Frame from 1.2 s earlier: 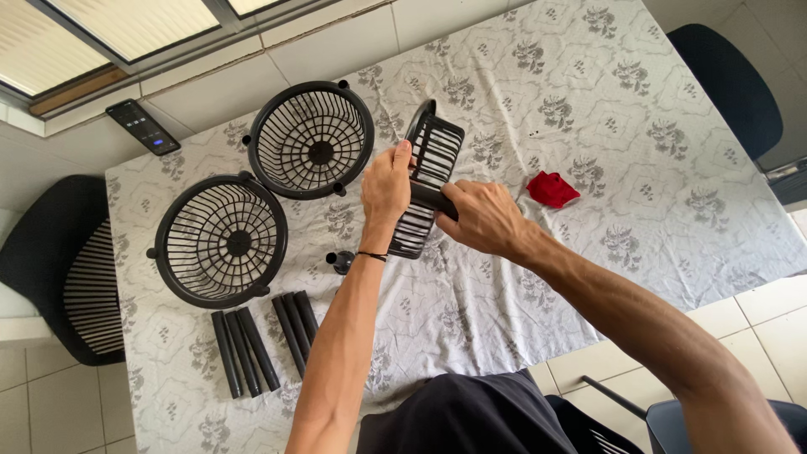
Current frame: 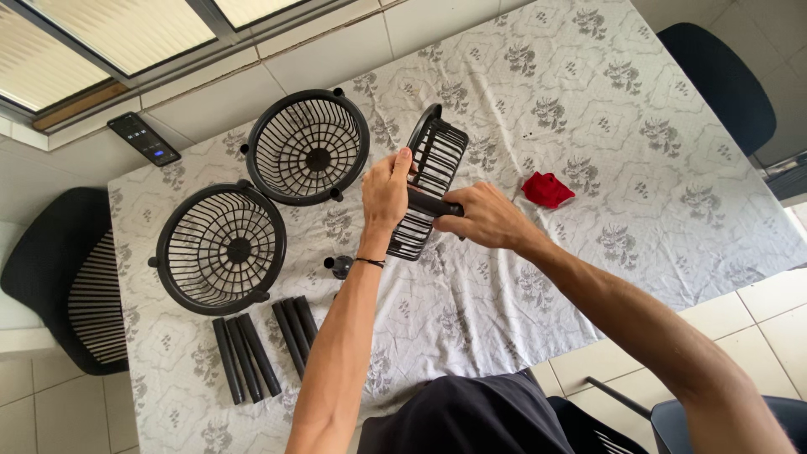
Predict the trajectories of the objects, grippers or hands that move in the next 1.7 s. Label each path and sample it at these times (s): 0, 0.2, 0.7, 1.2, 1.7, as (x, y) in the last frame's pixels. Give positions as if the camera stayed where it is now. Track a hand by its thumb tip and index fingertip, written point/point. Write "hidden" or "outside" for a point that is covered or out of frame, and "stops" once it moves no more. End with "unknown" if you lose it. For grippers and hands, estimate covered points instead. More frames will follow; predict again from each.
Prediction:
black plastic round basket: (429, 179) (430, 180) (429, 168) (444, 147) (470, 170)
black plastic tube leg with round foot: (436, 204) (437, 202) (451, 202) (490, 193) (532, 239)
left hand: (404, 146)/(414, 169) (403, 144)/(414, 169) (387, 138)/(409, 158) (426, 164)/(424, 168) (483, 238)/(482, 218)
right hand: (440, 220)/(448, 220) (444, 219)/(456, 221) (455, 220)/(460, 216) (484, 211)/(484, 205) (527, 248)/(518, 242)

